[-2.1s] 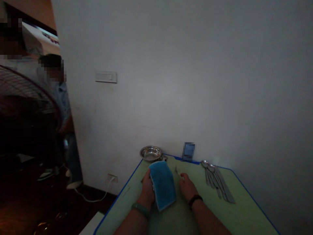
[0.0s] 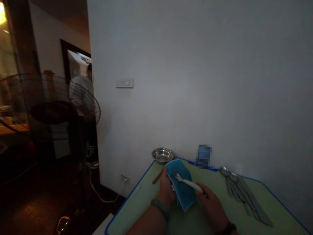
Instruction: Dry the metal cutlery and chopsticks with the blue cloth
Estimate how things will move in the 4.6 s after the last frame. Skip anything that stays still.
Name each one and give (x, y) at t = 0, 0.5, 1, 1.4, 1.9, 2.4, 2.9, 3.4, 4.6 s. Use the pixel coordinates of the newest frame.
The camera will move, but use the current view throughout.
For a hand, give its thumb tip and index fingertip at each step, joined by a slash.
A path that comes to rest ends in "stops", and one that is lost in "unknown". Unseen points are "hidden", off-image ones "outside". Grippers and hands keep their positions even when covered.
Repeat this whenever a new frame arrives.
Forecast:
right hand: (197, 190)/(196, 184) (194, 195)/(191, 193) (195, 193)/(192, 192) (194, 193)/(192, 190) (194, 194)/(192, 184) stops

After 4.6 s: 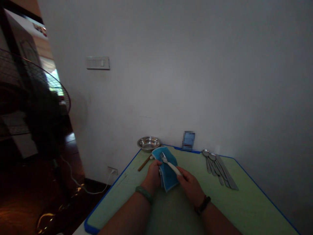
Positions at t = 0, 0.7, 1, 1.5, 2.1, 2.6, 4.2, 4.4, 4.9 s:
left hand: (163, 163)/(167, 159) (159, 155)/(168, 157) stops

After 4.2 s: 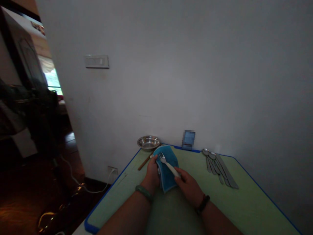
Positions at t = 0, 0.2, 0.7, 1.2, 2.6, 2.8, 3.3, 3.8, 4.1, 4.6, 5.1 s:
right hand: (176, 177)/(174, 168) (176, 177)/(174, 168) (175, 179)/(173, 168) (178, 174)/(176, 166) (177, 175)/(175, 167) (176, 176)/(175, 168) (176, 176)/(174, 169) (176, 175)/(174, 169) (177, 174)/(174, 170) (178, 172)/(174, 171) (181, 170)/(176, 168)

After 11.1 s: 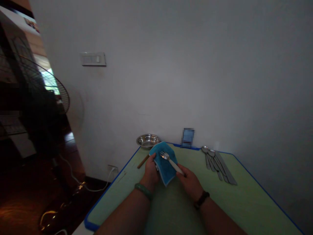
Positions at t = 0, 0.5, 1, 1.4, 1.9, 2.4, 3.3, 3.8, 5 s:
right hand: (177, 173)/(176, 164) (177, 172)/(175, 164) (177, 172)/(176, 164) (178, 171)/(176, 167) (178, 169)/(176, 169) (180, 166)/(177, 173) (178, 168)/(177, 178) stops

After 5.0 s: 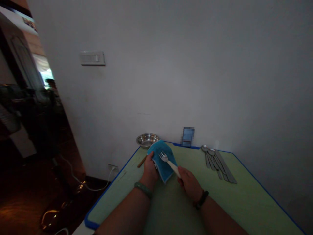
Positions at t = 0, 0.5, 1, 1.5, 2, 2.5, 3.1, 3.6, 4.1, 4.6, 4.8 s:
blue cloth: (164, 161) (164, 161) (161, 159) (163, 160) (167, 163) (168, 165) (169, 167) (165, 163) stops
left hand: (156, 151)/(164, 150) (157, 152)/(165, 151) (152, 151)/(160, 149) (154, 151)/(163, 149) (159, 151)/(169, 151) (168, 159)/(168, 156) (167, 160)/(170, 158) (159, 154)/(167, 153) (158, 153)/(162, 153) (157, 152)/(164, 152) (157, 152)/(164, 151)
right hand: (178, 167)/(177, 177) (178, 166)/(178, 177) (178, 165)/(178, 175) (178, 166)/(176, 176) (176, 169)/(177, 178) (175, 169)/(177, 177) (174, 170)/(175, 177) (175, 169)/(177, 177) (177, 167)/(179, 176) (174, 170)/(178, 177) (174, 172)/(177, 179)

